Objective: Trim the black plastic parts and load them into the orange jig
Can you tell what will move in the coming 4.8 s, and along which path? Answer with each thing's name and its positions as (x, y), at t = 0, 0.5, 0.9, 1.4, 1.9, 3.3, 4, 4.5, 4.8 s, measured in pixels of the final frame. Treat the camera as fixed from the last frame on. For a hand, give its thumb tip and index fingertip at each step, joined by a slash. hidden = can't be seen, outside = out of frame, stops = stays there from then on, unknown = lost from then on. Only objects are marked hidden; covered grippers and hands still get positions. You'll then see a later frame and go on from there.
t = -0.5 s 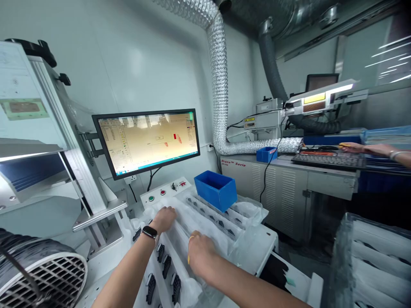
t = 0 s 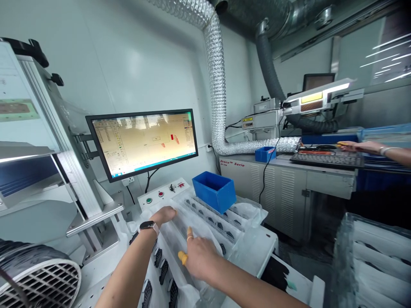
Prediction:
blue plastic bin: (214, 191) (214, 191) (204, 192) (194, 201) (195, 202) (174, 221) stops
white foam sheet: (189, 233) (190, 251) (198, 247) (196, 251) (186, 249) stops
left hand: (176, 217)/(174, 214) (184, 218)/(178, 216) (184, 214)/(178, 216) (180, 213)/(179, 216) (169, 212)/(169, 210) outside outside outside outside

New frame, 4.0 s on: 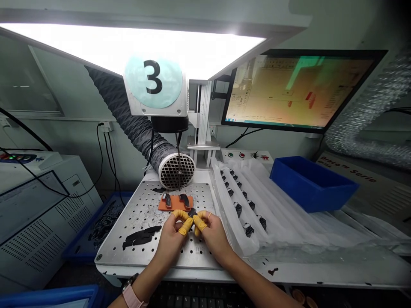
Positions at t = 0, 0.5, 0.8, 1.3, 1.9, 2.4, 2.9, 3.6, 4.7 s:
left hand: (193, 220)/(188, 221) (187, 215)/(187, 229) (184, 213)/(187, 230) (184, 212)/(187, 231) (184, 213)/(187, 231) (189, 218)/(188, 232) (193, 226)/(190, 230) (189, 227)/(186, 226) (192, 227)/(188, 229)
right hand: (193, 215)/(196, 223) (194, 215)/(196, 226) (196, 213)/(197, 224) (195, 214)/(197, 224) (195, 214)/(197, 223) (195, 214)/(196, 223) (198, 214)/(198, 223) (197, 220)/(194, 227) (309, 181)/(313, 175)

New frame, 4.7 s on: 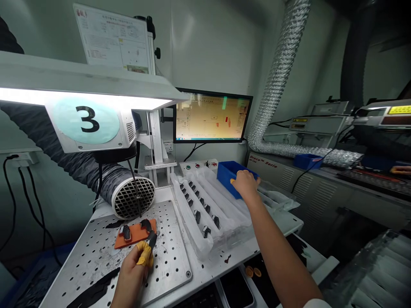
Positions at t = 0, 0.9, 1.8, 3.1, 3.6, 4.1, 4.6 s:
left hand: (154, 251)/(151, 255) (154, 245)/(150, 252) (154, 249)/(154, 253) (153, 245)/(150, 249) (155, 249)/(154, 252) (149, 244)/(150, 250) (123, 233)/(126, 234)
right hand: (235, 178)/(237, 173) (154, 238)/(157, 242) (154, 239)/(156, 244) (153, 253)/(154, 251) (154, 237)/(157, 241) (157, 235)/(161, 239) (159, 235)/(162, 240)

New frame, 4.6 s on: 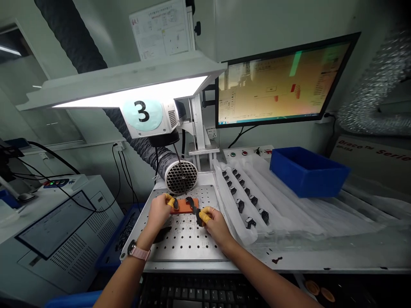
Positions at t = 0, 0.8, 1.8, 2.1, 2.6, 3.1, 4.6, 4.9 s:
black plastic part: (199, 217) (198, 219) (202, 217) (188, 221) (171, 199) (173, 201) stops
black patterned plastic part: (175, 203) (175, 201) (189, 233) (190, 233) (189, 226) (189, 226) (193, 225) (193, 227)
left hand: (173, 204)/(175, 206) (176, 201)/(172, 200) (190, 220)/(185, 229) (190, 224)/(188, 221) (171, 203)/(172, 194) (174, 205)/(171, 202) (175, 207)/(171, 210) (167, 205)/(168, 206)
right hand: (200, 214)/(203, 219) (199, 215)/(202, 219) (202, 212)/(204, 216) (194, 221)/(191, 222) (189, 233)/(187, 220) (189, 233)/(187, 220) (193, 236)/(193, 222) (193, 233)/(193, 221)

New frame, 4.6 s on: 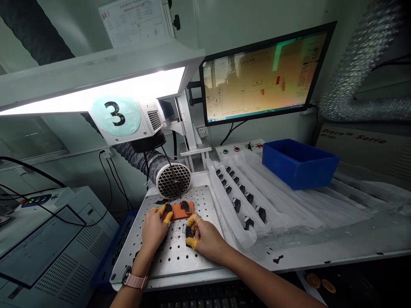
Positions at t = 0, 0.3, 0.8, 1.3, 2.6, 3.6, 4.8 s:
black patterned plastic part: (189, 232) (189, 234) (190, 231) (190, 230) (116, 163) (123, 160) hidden
black plastic part: hidden hidden hidden hidden (165, 243) (163, 232) hidden
left hand: (169, 214)/(165, 217) (160, 212)/(162, 213) (169, 212)/(165, 212) (153, 220)/(153, 214) (156, 245)/(163, 243) (154, 244)/(156, 249) unknown
right hand: (190, 244)/(189, 229) (190, 241)/(188, 228) (191, 237)/(189, 227) (189, 229)/(186, 226) (123, 166)/(125, 162) (132, 161)/(134, 160) (239, 159)/(243, 158)

